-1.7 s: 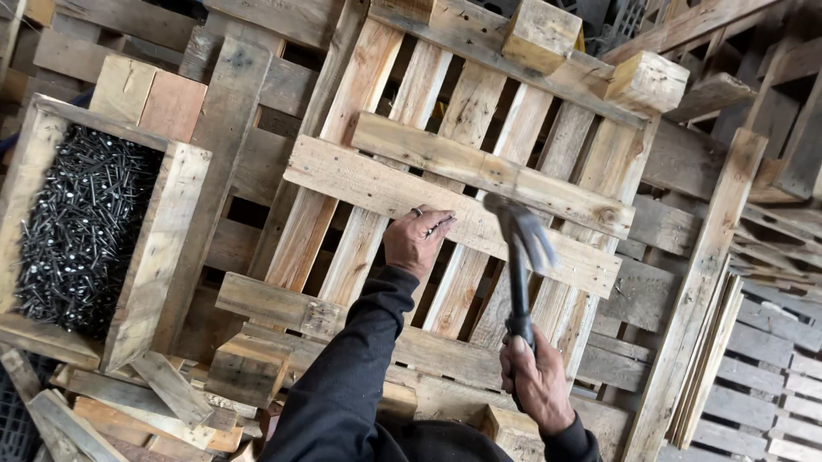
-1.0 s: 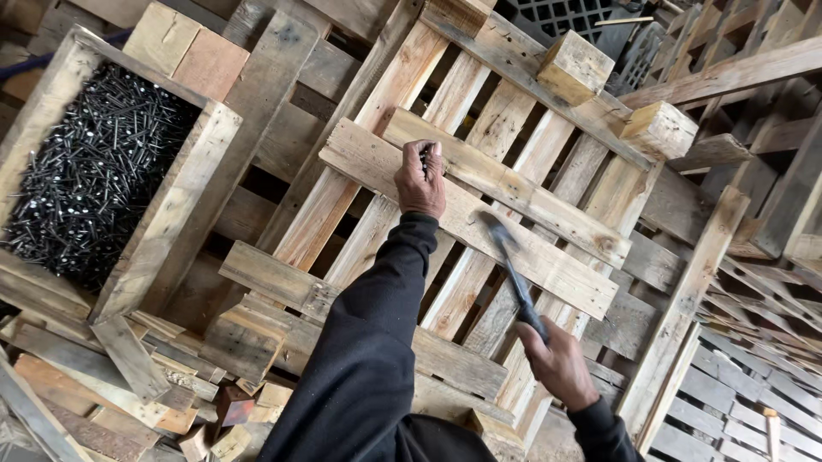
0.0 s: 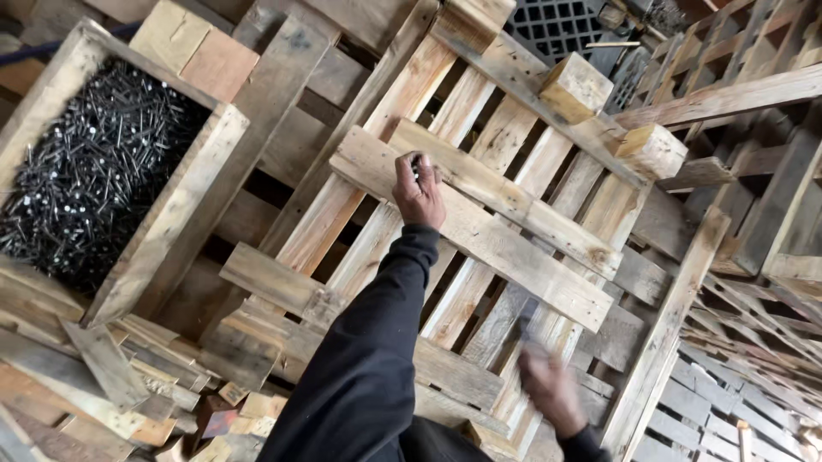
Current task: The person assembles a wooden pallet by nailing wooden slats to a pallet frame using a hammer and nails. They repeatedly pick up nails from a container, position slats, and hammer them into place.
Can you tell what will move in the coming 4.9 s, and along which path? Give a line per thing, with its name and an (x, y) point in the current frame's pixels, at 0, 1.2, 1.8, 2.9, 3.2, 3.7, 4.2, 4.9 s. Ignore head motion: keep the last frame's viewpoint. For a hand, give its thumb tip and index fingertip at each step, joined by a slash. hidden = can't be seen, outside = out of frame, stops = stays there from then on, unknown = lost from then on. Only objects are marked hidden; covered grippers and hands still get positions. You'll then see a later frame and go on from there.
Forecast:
claw hammer with black handle: (530, 331) (614, 283) (523, 317) (531, 385) stops
weathered wooden slat with nail-marked patch: (360, 326) (360, 326) (360, 326) (356, 338) (366, 418) (363, 420) (366, 422) (350, 414)
handful of dark nails: (417, 169) (420, 169) (420, 165) (161, 270) (148, 364) hidden hidden hidden
left hand: (429, 151)/(428, 152) (428, 152)/(430, 156) (430, 148)/(432, 151) (192, 268)/(177, 262) (179, 349)/(171, 346) (186, 343)/(182, 336) (186, 336)/(182, 325) (163, 288)/(179, 282)
right hand: (532, 336)/(528, 345) (599, 319)/(580, 336) (512, 336)/(505, 349) (492, 402)/(493, 405) outside outside/(504, 459) outside/(492, 457) (472, 459)/(476, 440)

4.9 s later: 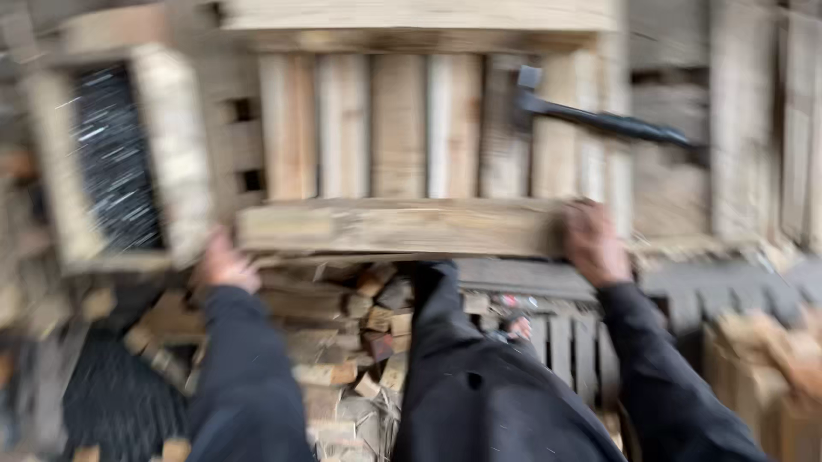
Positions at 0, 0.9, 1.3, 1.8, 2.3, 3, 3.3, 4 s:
claw hammer with black handle: (597, 121) (597, 121) (597, 121) (597, 121) (597, 121) (597, 121) (597, 121) (582, 132)
weathered wooden slat with nail-marked patch: (405, 228) (406, 236) (418, 241) (422, 246) (412, 245) (415, 244) (413, 243) (409, 234)
handful of dark nails: hidden hidden (414, 248) hidden hidden hidden hidden (530, 195)
left hand: (207, 213)/(228, 214) (244, 216)/(250, 218) (451, 240)/(444, 220) (534, 270)/(524, 212) (529, 279)/(521, 217) (539, 274)/(526, 218) (555, 272)/(529, 214) (531, 169)/(556, 173)
right hand: (567, 224)/(563, 207) (577, 206)/(571, 204) (624, 238)/(608, 228) (658, 188)/(618, 186) (648, 222)/(627, 218) (573, 258)/(572, 247) (581, 258)/(578, 247) (603, 146)/(603, 125)

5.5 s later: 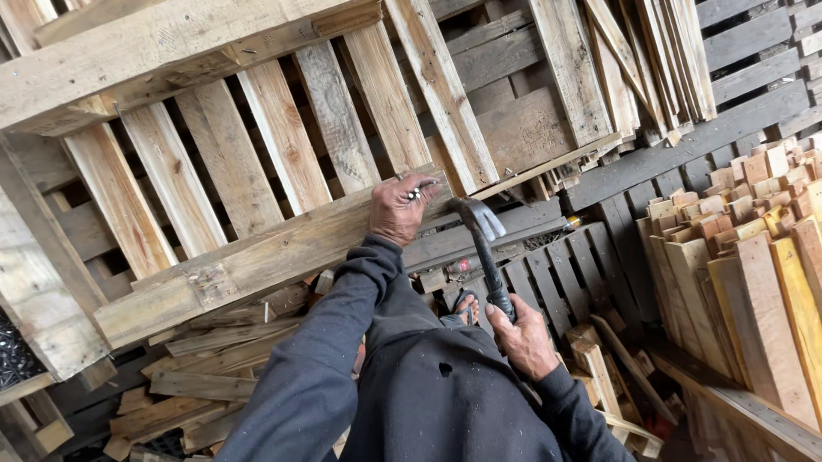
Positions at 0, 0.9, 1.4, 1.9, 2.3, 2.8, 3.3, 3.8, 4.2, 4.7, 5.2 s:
claw hammer with black handle: (492, 272) (522, 246) (645, 286) (734, 245) (509, 248) (504, 254) (490, 255) (493, 249) (483, 257) (485, 260) (499, 236)
weathered wooden slat with nail-marked patch: (276, 261) (273, 256) (271, 257) (269, 257) (265, 256) stops
handful of dark nails: (416, 193) (429, 190) (379, 165) (376, 156) (376, 159) (376, 155) (373, 150) (372, 154) (375, 189) (401, 193) (407, 190)
left hand: (439, 191)/(435, 184) (439, 189)/(441, 181) (382, 153)/(381, 138) (381, 148)/(373, 132) (373, 147)/(374, 135) (380, 145)/(385, 142) (379, 147)/(374, 134) (381, 137)/(383, 146) (396, 182)/(396, 193) (420, 190)/(413, 182) (416, 189)/(414, 182)
right hand: (489, 308)/(494, 318) (521, 291)/(517, 300) (640, 299)/(599, 281) (673, 271)/(647, 273) (529, 266)/(529, 279) (537, 272)/(537, 282) (515, 282)/(517, 290) (506, 274)/(504, 289) (490, 280)/(492, 295) (490, 289)/(492, 303) (513, 274)/(504, 284)

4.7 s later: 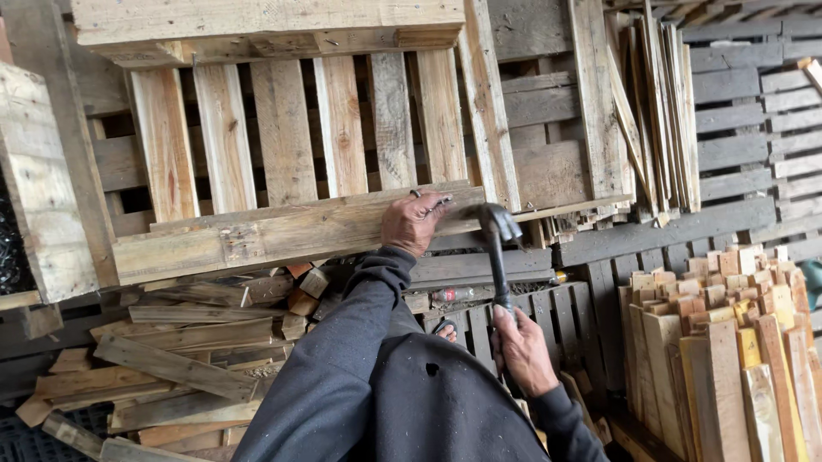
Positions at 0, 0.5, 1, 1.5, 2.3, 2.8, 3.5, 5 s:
claw hammer with black handle: (501, 282) (531, 258) (600, 218) (670, 259) (497, 264) (457, 223) (328, 193) (204, 151)
weathered wooden slat with nail-marked patch: (301, 235) (301, 235) (301, 235) (301, 235) (301, 235) (301, 235) (250, 213) (246, 211)
handful of dark nails: (434, 205) (439, 204) (393, 162) (391, 161) (390, 155) (286, 193) (133, 247) hidden
left hand: (452, 206)/(447, 198) (449, 205)/(447, 199) (396, 152)/(395, 145) (395, 150)/(391, 151) (395, 145)/(391, 147) (280, 227)/(287, 228) (118, 236)/(113, 233) (173, 229)/(147, 249)
right hand: (499, 312)/(496, 326) (533, 296)/(519, 306) (575, 278)/(548, 285) (653, 285)/(619, 287) (514, 288)/(513, 300) (469, 258)/(471, 274) (349, 218)/(368, 214) (231, 167)/(266, 170)

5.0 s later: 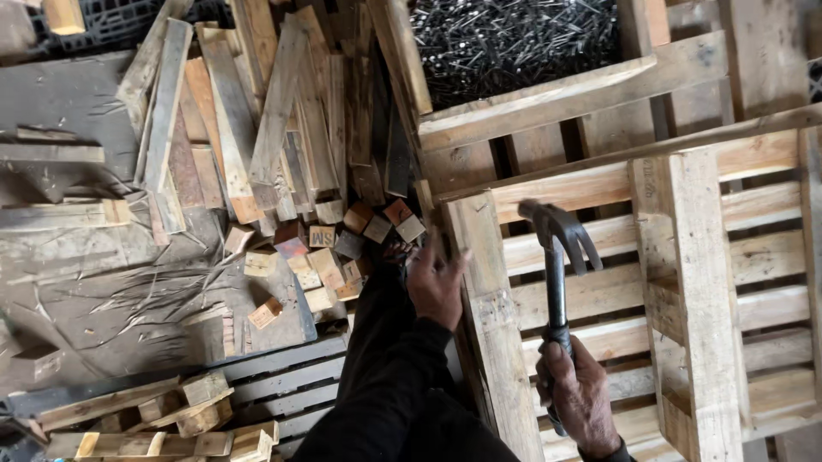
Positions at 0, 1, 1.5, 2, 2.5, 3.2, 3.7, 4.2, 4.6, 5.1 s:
claw hammer with black handle: (556, 302) (495, 289) (530, 314) (541, 294) (551, 284) (713, 247) (723, 236) (683, 225) (539, 267) (535, 272)
left hand: (468, 248)/(447, 221) (485, 262)/(473, 265) (478, 254)/(449, 229) (466, 248)/(465, 244) (458, 247)/(449, 245) (457, 239)/(444, 237) (449, 250)/(451, 253) (453, 245)/(453, 249) (453, 241)/(454, 247) (413, 242)/(423, 250)
right hand: (551, 345)/(541, 355) (512, 333)/(524, 317) (529, 353)/(523, 356) (550, 336)/(536, 339) (573, 311)/(555, 309) (668, 309)/(633, 313) (663, 313)/(634, 302) (661, 289)/(631, 289) (557, 297)/(551, 311) (540, 314)/(529, 316)

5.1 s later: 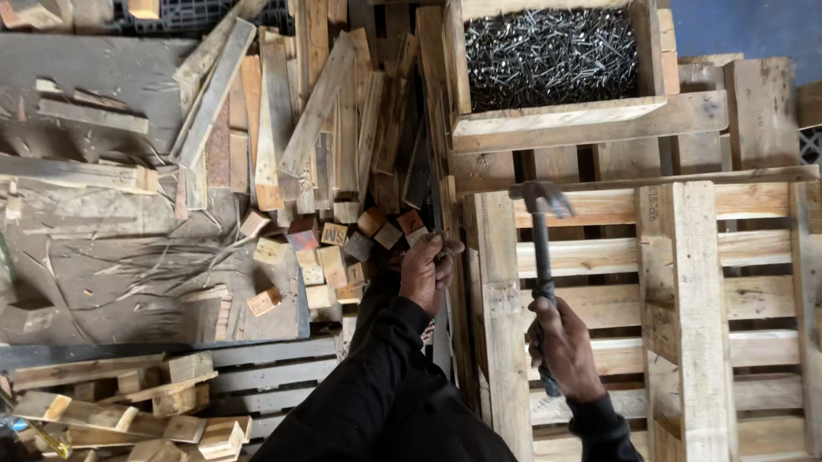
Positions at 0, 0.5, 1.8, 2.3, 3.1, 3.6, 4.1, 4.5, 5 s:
claw hammer with black handle: (543, 272) (523, 338) (553, 325) (578, 319) (790, 339) (815, 354) outside (571, 280) (545, 290)
handful of dark nails: (438, 254) hidden (472, 234) hidden hidden hidden hidden hidden hidden
left hand: (434, 233)/(442, 242) (460, 229)/(469, 231) (487, 234)/(489, 228) (450, 241)/(455, 242) (454, 250)/(454, 255) stops
right hand: (545, 308)/(533, 315) (515, 363)/(510, 381) (532, 361)/(530, 361) (555, 353)/(541, 353) (690, 342)/(673, 321) (726, 350)/(705, 323) (733, 335)/(688, 323) (593, 309)/(572, 329) (577, 311)/(564, 314)

